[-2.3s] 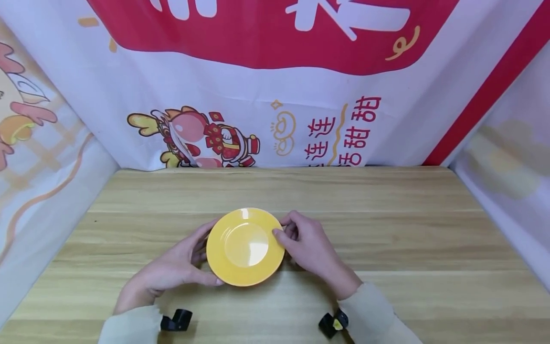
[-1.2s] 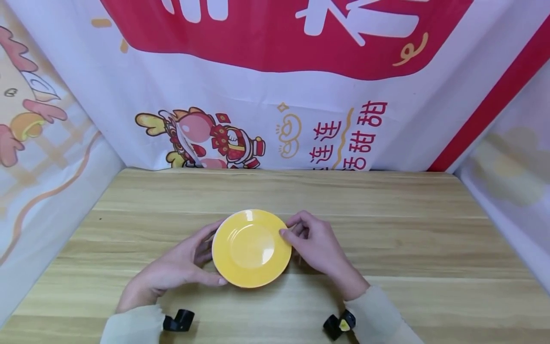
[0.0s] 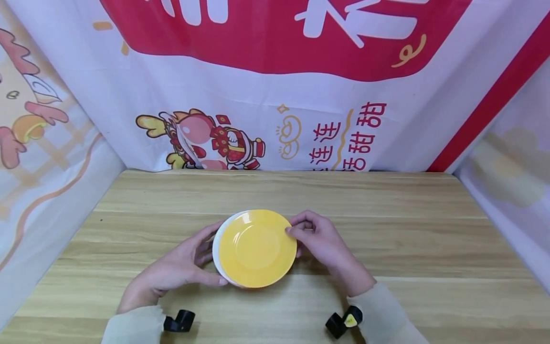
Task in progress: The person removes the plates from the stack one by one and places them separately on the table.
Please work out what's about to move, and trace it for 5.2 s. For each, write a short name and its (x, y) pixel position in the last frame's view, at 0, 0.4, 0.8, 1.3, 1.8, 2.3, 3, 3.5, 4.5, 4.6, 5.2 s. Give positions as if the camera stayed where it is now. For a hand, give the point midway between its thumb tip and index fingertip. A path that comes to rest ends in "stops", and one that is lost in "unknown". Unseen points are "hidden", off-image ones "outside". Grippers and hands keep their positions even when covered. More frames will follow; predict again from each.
yellow plate: (258, 248) (257, 248) (258, 248) (257, 248) (257, 248) (262, 241) (300, 200) (351, 188) (396, 187) (401, 188) (420, 197)
right hand: (283, 226) (283, 226) (283, 227) (282, 228) (282, 227) (287, 226) (327, 206) (370, 199) (408, 203) (412, 204) (428, 210)

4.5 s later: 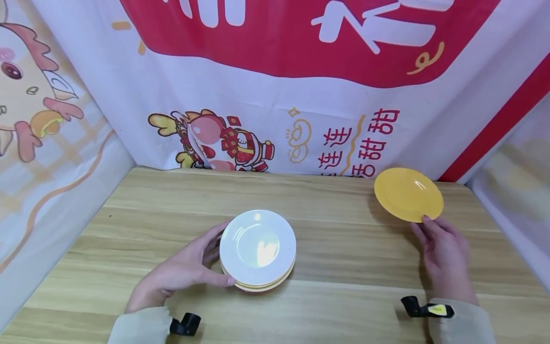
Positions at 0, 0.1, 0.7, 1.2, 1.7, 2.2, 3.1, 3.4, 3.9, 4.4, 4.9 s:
yellow plate: (408, 195) (413, 197) (432, 206) (437, 208) (439, 210) stops
right hand: (419, 212) (422, 213) (439, 219) (441, 221) (440, 228) (445, 227) (409, 211) (377, 209) (316, 228) (293, 241) (287, 244)

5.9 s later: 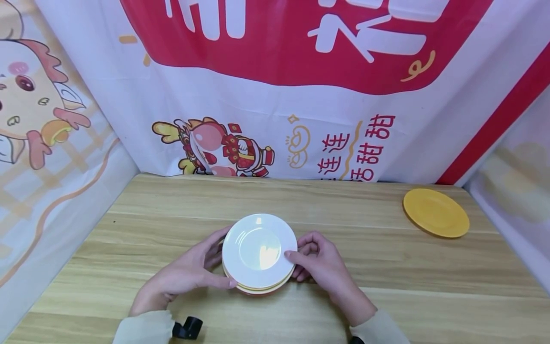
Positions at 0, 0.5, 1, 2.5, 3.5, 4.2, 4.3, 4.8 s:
white plate: (260, 250) (260, 250) (262, 251) (264, 252) (267, 253) (272, 252) stops
right hand: (286, 248) (287, 248) (288, 246) (289, 245) (292, 243) (296, 240) stops

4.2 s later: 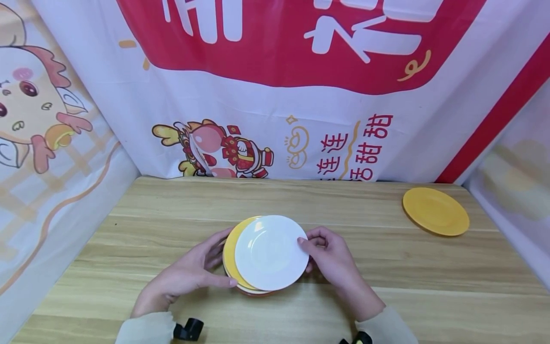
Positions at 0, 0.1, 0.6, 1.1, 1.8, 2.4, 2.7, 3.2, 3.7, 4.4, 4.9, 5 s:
white plate: (272, 252) (272, 252) (272, 252) (275, 249) (277, 247) (278, 247) (280, 246) (280, 245) (281, 244) (284, 241) (289, 236) (290, 236)
right hand: (295, 240) (295, 240) (296, 239) (298, 236) (300, 233) (303, 233) (304, 231) (303, 231) (306, 232) (309, 229) (313, 227) (313, 226)

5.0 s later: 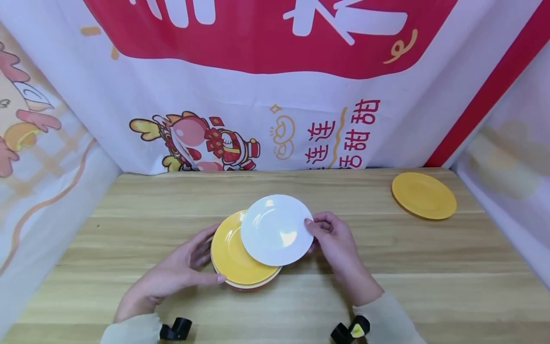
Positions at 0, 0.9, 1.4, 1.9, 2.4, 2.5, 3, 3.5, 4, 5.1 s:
white plate: (278, 230) (278, 229) (284, 221) (288, 218) (294, 213) (296, 212) (311, 204) (329, 200) (342, 195) (356, 195)
right hand: (302, 219) (302, 217) (310, 214) (313, 212) (319, 210) (320, 210) (334, 207) (350, 205) (361, 206) (371, 207)

